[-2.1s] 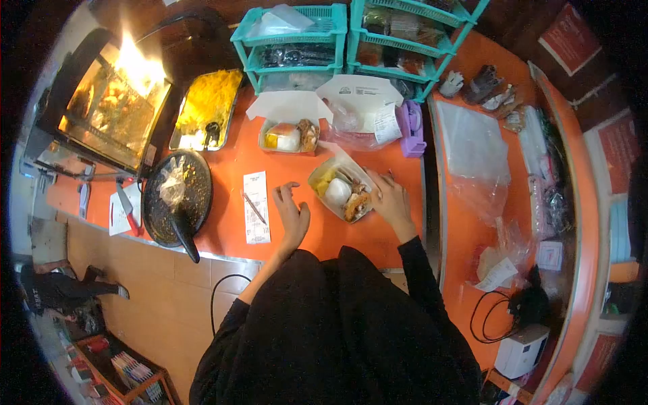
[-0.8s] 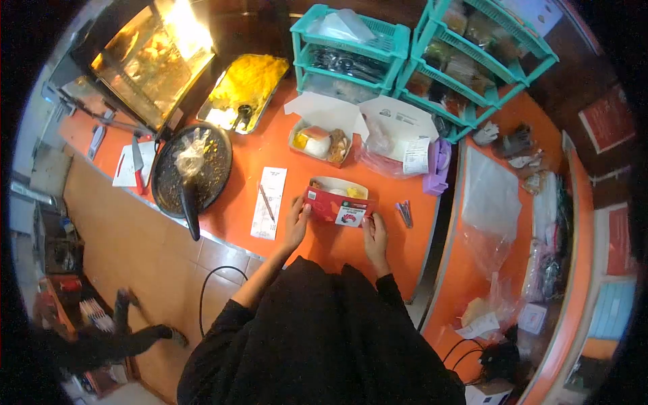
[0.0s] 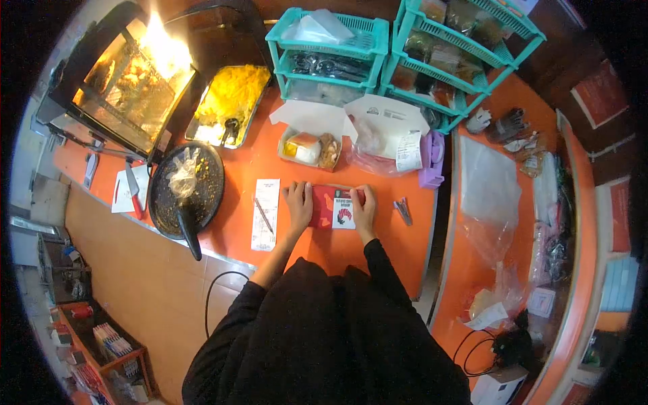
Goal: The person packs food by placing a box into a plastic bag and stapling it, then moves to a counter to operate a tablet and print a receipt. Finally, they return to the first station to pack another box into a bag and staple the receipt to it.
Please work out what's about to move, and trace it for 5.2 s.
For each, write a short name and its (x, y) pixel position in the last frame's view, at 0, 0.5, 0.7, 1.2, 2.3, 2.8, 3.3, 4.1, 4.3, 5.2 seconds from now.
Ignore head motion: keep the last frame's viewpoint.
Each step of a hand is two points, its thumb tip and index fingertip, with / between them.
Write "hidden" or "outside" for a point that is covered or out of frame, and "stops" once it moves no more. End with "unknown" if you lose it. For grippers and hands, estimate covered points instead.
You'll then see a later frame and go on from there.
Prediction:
red takeaway food box: (330, 207) (333, 220) (332, 234) (334, 236) (331, 235) (350, 245) stops
red takeaway food box: (310, 148) (310, 148) (310, 148) (310, 148) (310, 148) (309, 149) (323, 192) stops
left hand: (309, 187)/(306, 185) (322, 192)/(324, 186) (355, 213)/(349, 207) (361, 234)/(361, 211) (344, 232)/(333, 203) (333, 210)/(316, 181) (291, 197)/(284, 191) (292, 191)/(293, 185) (291, 189)/(290, 183) (312, 160)/(312, 154)
right hand: (354, 190)/(357, 191) (357, 202)/(359, 203) (385, 203)/(387, 203) (439, 175)/(435, 178) (351, 215)/(359, 200) (330, 137)/(324, 122) (347, 191)/(364, 177) (349, 197)/(356, 197) (352, 190)/(359, 185) (355, 183)/(359, 177)

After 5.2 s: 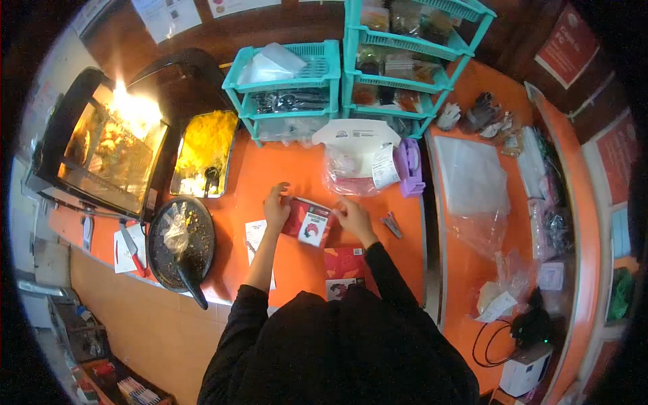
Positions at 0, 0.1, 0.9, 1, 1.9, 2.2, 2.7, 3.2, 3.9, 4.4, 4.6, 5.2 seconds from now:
clear plastic bag: hidden hidden hidden hidden hidden hidden (504, 196) (518, 275) (558, 255) (452, 248) (409, 278) (343, 270)
left hand: (291, 196)/(290, 190) (297, 198)/(295, 193) (319, 229)/(300, 204) (318, 235)/(302, 209) (320, 239)/(317, 206) (383, 230)/(395, 208) (486, 182)/(482, 177) (480, 201)/(484, 191) (538, 227)/(537, 244) (442, 249)/(450, 239) (390, 277)/(404, 270) (291, 244)/(301, 238)
right hand: (336, 210)/(340, 203) (372, 197)/(376, 192) (415, 195)/(418, 196) (387, 200)/(387, 200) (421, 235)/(426, 235) (475, 259)/(479, 256) (517, 227)/(521, 221) (534, 285)/(534, 290) (534, 265)/(541, 254) (497, 288)/(493, 283) (451, 235)/(439, 242) (389, 257)/(377, 248)

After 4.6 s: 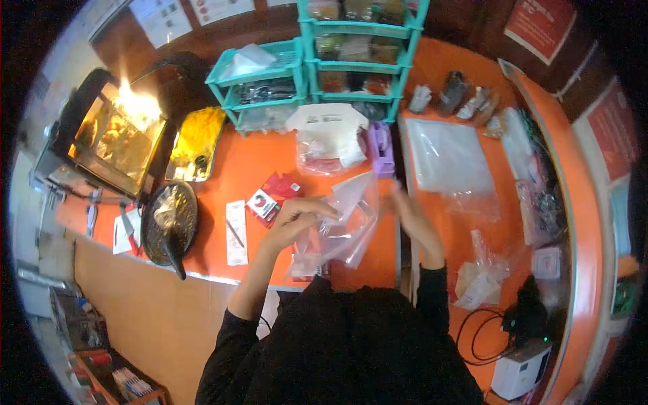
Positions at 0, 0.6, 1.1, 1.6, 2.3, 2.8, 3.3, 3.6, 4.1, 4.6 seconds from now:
clear plastic bag: (336, 225) (286, 227) (267, 219) (249, 243) (268, 259) (272, 214) (268, 233) (274, 197) (260, 195) (274, 186)
left hand: (314, 222)/(331, 217) (238, 197)/(250, 196) (235, 180)/(239, 190) (225, 181)/(223, 178) (269, 267)/(253, 268) (244, 238)/(239, 220) (240, 237)/(236, 223) (227, 215)/(231, 202) (232, 215)/(224, 188) (241, 209)/(228, 172)
right hand: (392, 190)/(385, 201) (332, 216)/(323, 209) (330, 218)/(314, 207) (280, 235)/(288, 239) (261, 280)/(259, 268) (311, 205)/(315, 195) (293, 206)/(305, 201) (336, 175)/(338, 156) (290, 198)/(285, 191) (307, 183)/(316, 176)

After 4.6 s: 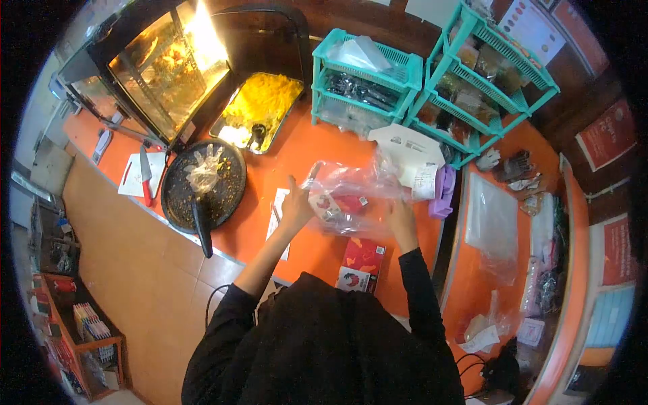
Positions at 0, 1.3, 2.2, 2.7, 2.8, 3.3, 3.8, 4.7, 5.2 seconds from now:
thin disposable plastic glove: hidden (360, 27) (375, 55) (372, 56) (367, 49) (360, 47) (358, 46) (376, 37) (364, 4)
left hand: (311, 208)/(316, 166) (312, 211)/(316, 191) (312, 215)/(318, 195) (312, 215)/(319, 194) (313, 215)/(320, 194) (313, 212)/(318, 197) (311, 213)/(318, 197) (310, 213)/(319, 196) (312, 212)/(315, 187)
right hand: (385, 205)/(393, 202) (376, 27)/(377, 26) (385, 43)/(391, 43) (372, 46)/(377, 38) (373, 44)/(376, 35) (369, 36)/(376, 36) (368, 37)/(372, 36) (387, 18)/(386, 23) (380, 11)/(385, 10)

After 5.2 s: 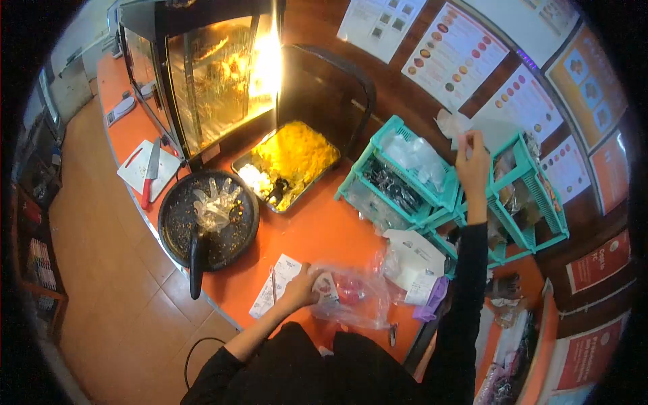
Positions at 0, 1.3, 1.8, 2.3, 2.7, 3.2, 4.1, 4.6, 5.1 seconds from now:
red takeaway food box: (337, 342) (337, 342) (337, 342) (337, 342) (333, 350) (329, 316) (336, 289) (342, 291) (341, 291)
red takeaway food box: (340, 289) (363, 311) (374, 303) (339, 299) (343, 302) (343, 302) hidden hidden hidden
clear plastic bag: (351, 296) (309, 287) (329, 304) (338, 296) (341, 296) (334, 294) (333, 297) (339, 296) (340, 301)
thin disposable plastic glove: (455, 128) (308, 285) hidden hidden hidden hidden hidden hidden hidden
left hand: (314, 294)/(325, 271) (273, 308)/(274, 267) (312, 312)/(322, 282) (307, 299)/(312, 271) (312, 307)/(316, 271) (309, 310)/(310, 273) (304, 308)/(312, 273) (259, 306)/(262, 298) (314, 307)/(315, 297)
right hand: (462, 138)/(465, 138) (363, 321)/(361, 285) (359, 318)/(396, 267) (331, 311)/(323, 277) (348, 354)/(327, 349) (340, 350)/(328, 315) (337, 315)/(329, 280) (270, 303)/(276, 301) (378, 291)/(385, 288)

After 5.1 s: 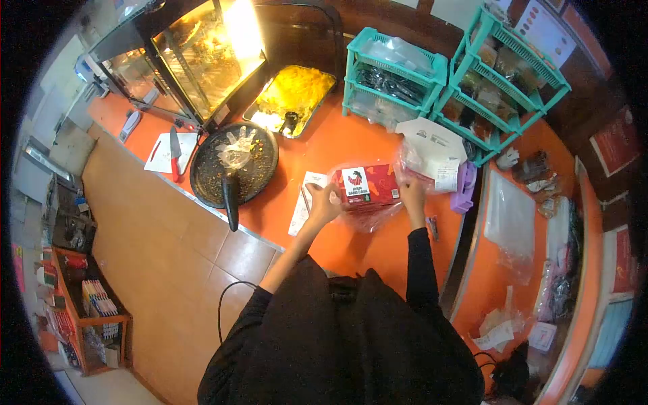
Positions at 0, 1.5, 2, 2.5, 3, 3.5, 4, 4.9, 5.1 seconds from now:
red takeaway food box: (368, 186) (368, 261) (374, 231) (372, 226) (374, 244) (372, 237) (367, 244) hidden hidden
clear plastic bag: (369, 196) (365, 250) (373, 220) (373, 210) (371, 218) (369, 227) (359, 237) hidden hidden
left hand: (343, 203)/(341, 192) (421, 257)/(410, 252) (342, 240)/(353, 198) (390, 243)/(392, 219) (389, 222)/(381, 218) (377, 236)/(380, 217) (382, 241)/(382, 214) (62, 342)/(56, 318) (49, 331)/(44, 312)

